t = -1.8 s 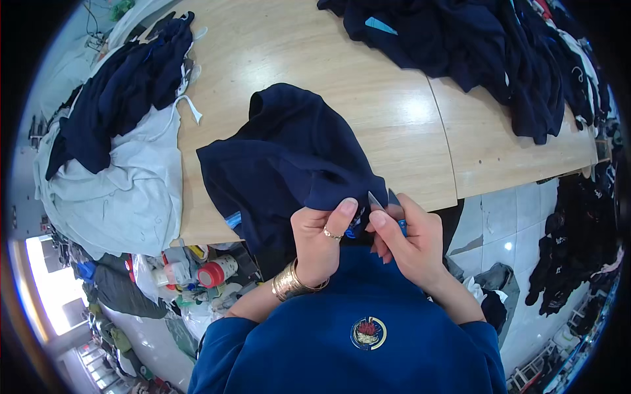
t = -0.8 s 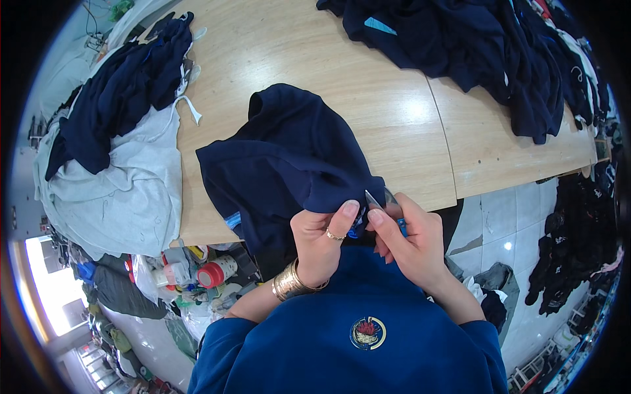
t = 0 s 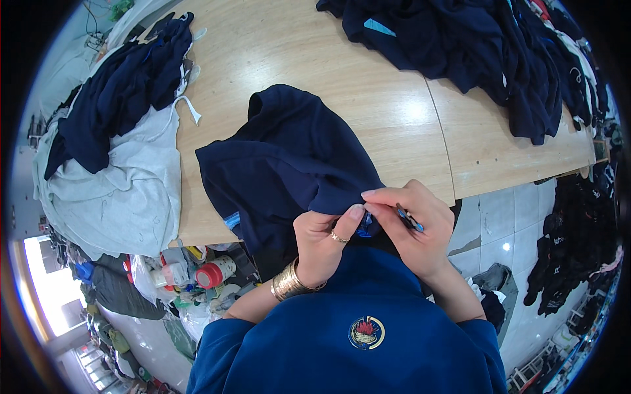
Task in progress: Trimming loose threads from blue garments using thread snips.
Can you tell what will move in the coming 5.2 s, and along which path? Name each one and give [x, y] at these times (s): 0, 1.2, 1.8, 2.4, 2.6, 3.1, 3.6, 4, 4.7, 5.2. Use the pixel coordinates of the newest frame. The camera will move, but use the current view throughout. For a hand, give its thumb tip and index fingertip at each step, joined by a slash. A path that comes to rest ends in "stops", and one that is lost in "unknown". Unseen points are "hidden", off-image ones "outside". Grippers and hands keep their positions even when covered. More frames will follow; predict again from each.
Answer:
blue-handled thread snips: [409, 219] [446, 190] [403, 218] [416, 202] [424, 195] [427, 191] [427, 191] [420, 231] [430, 213] [414, 207]
left hand: [355, 207]/[360, 198] [336, 197]/[348, 192] [350, 199]/[356, 209] [355, 194]/[361, 192] [359, 207]/[359, 167] [352, 212]/[363, 202] [362, 206]/[366, 199] [365, 208]/[368, 202] [365, 209]/[367, 203] [360, 205]/[364, 201]
right hand: [377, 204]/[376, 193] [412, 186]/[414, 188] [377, 202]/[383, 195] [385, 197]/[390, 178] [390, 196]/[390, 200] [391, 198]/[385, 200] [388, 197]/[387, 195] [386, 214]/[388, 202] [389, 209]/[392, 199] [397, 216]/[409, 189]

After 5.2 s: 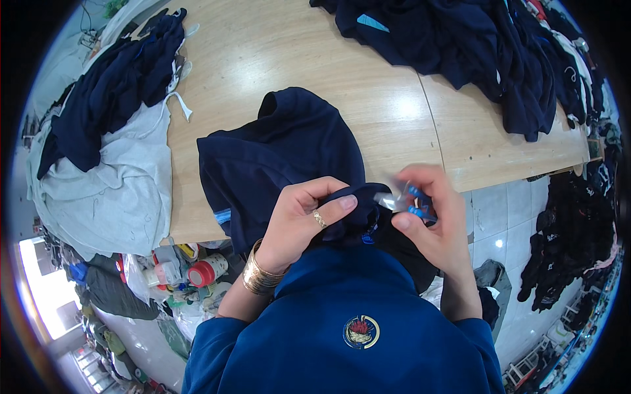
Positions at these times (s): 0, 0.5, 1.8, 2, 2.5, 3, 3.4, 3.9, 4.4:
blue-handled thread snips: [407, 201] [404, 210] [420, 188] [424, 187] [423, 195] [455, 164] [404, 207] [399, 204] hidden
left hand: [351, 200]/[356, 196] [353, 200]/[359, 198] [351, 198]/[359, 201] [348, 194]/[357, 199] [351, 188]/[361, 191] [354, 189]/[362, 192] [346, 183]/[359, 183] stops
right hand: [390, 211]/[402, 183] [389, 219]/[409, 201] [387, 197]/[385, 196] [391, 189]/[390, 184] [389, 198]/[394, 194] [437, 171]/[427, 176] [389, 217]/[406, 193] [382, 214]/[403, 197] unknown

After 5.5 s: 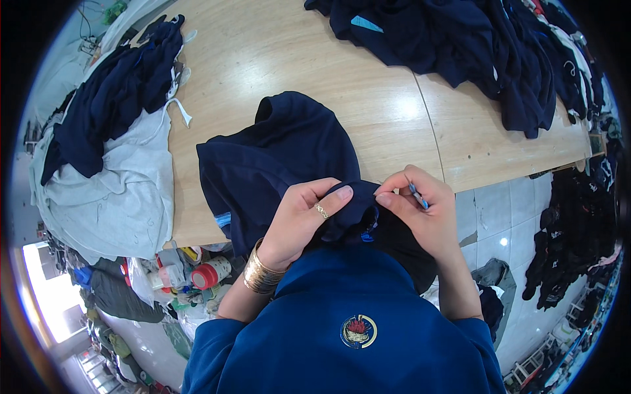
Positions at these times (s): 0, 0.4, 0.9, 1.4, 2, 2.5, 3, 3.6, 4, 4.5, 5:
blue-handled thread snips: [418, 196] [426, 163] [398, 206] [392, 206] [414, 202] [393, 211] [392, 211] [396, 208] [391, 209] [412, 196] [417, 202]
left hand: [347, 189]/[358, 194] [344, 190]/[355, 191] [343, 192]/[353, 193] [344, 194]/[354, 195] [347, 197]/[357, 200] [347, 194]/[351, 209] [348, 194]/[345, 218] [347, 195]/[349, 214] [345, 194]/[346, 215] [345, 195]/[342, 216] [364, 245]/[379, 239]
right hand: [379, 203]/[385, 189] [413, 172]/[418, 158] [382, 214]/[396, 199] [375, 216]/[395, 201] [381, 198]/[384, 192] [376, 226]/[398, 203] [374, 223]/[398, 205] [380, 217]/[402, 201] [377, 217]/[400, 202] [384, 211]/[401, 188] [393, 191]/[395, 176]

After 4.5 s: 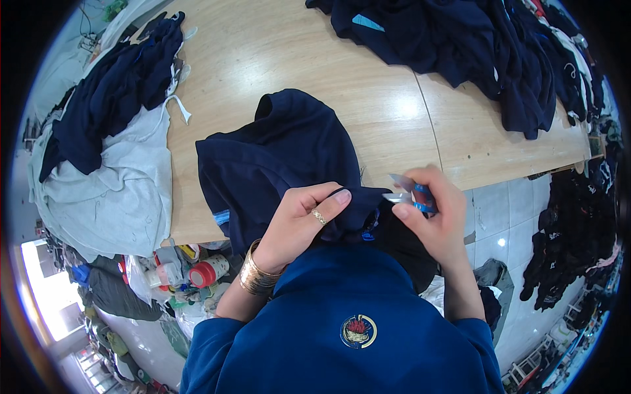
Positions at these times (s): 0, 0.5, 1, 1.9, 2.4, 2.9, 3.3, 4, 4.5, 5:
navy blue garment: [279, 163] [284, 170] [281, 171] [281, 171] [283, 171] [286, 170] [279, 168] [278, 168] [281, 170] [305, 162]
blue-handled thread snips: [413, 195] [417, 201] [424, 211] [400, 229] [386, 216] [443, 188] [407, 210] [406, 205] [410, 190] [442, 161]
left hand: [346, 193]/[343, 214] [364, 243]/[379, 237] [324, 181]/[354, 185] [347, 205]/[355, 201] [355, 214]/[360, 202] [354, 205]/[356, 198] [344, 183]/[342, 189] [333, 178]/[351, 196] [344, 179]/[371, 190] [393, 183]/[402, 175]
right hand: [384, 209]/[402, 187] [393, 190]/[396, 174] [400, 209]/[401, 189] [379, 211]/[380, 200] [377, 210]/[378, 195] [415, 198]/[421, 197] [372, 211]/[387, 207] [371, 212]/[382, 208] [387, 190]/[396, 179] [433, 161]/[439, 158]

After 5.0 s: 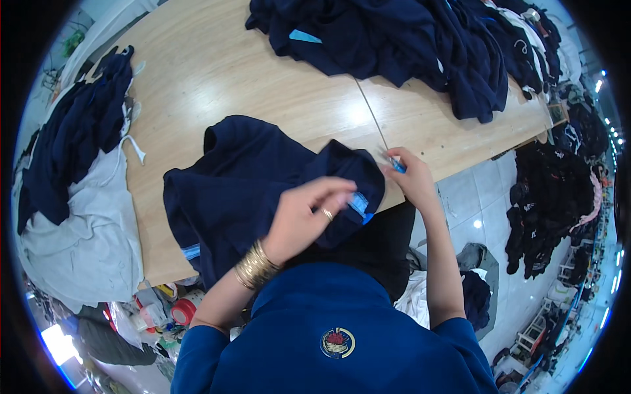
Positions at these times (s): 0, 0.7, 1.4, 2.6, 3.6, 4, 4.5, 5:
blue-handled thread snips: [395, 163] [391, 166] [382, 184] [368, 216] [371, 210] [383, 201] [372, 213] [372, 209]
left hand: [344, 196]/[353, 186] [346, 206]/[351, 198] [353, 204]/[360, 173] stops
right hand: [386, 165]/[392, 160] [397, 164]/[394, 155] [370, 187]/[368, 177] [372, 210]/[359, 188] [378, 210]/[359, 189] [393, 199]/[372, 176] [380, 205]/[362, 187] [374, 205]/[358, 190]

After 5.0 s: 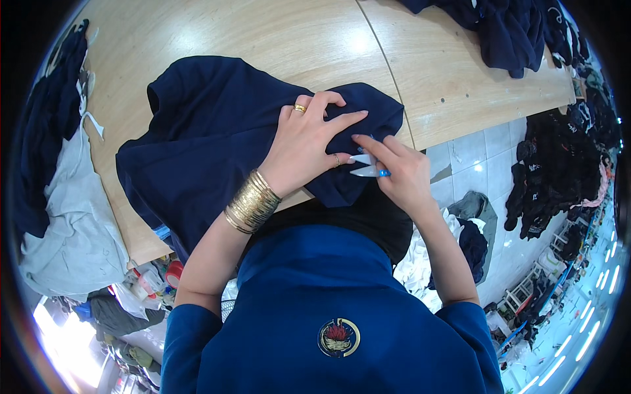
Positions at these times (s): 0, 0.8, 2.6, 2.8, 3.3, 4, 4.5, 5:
navy blue garment: [237, 140] [237, 140] [243, 142] [228, 150] [191, 177] [174, 186] stops
blue-handled thread snips: [374, 166] [371, 173] [394, 137] [404, 170] [396, 179] [353, 205] [368, 222] [372, 223]
left hand: [341, 155]/[364, 116] [344, 157]/[363, 115] [366, 214]/[382, 190] [323, 144]/[346, 138] [226, 195]/[253, 174] [211, 209]/[240, 172] [231, 220]/[241, 184] [240, 225]/[251, 186]
right hand: [376, 159]/[356, 141] [380, 164]/[357, 142] [380, 132]/[379, 117] [378, 152]/[380, 142] [354, 175]/[351, 150] [301, 213]/[303, 200] [313, 227]/[323, 220] [318, 226]/[326, 221]

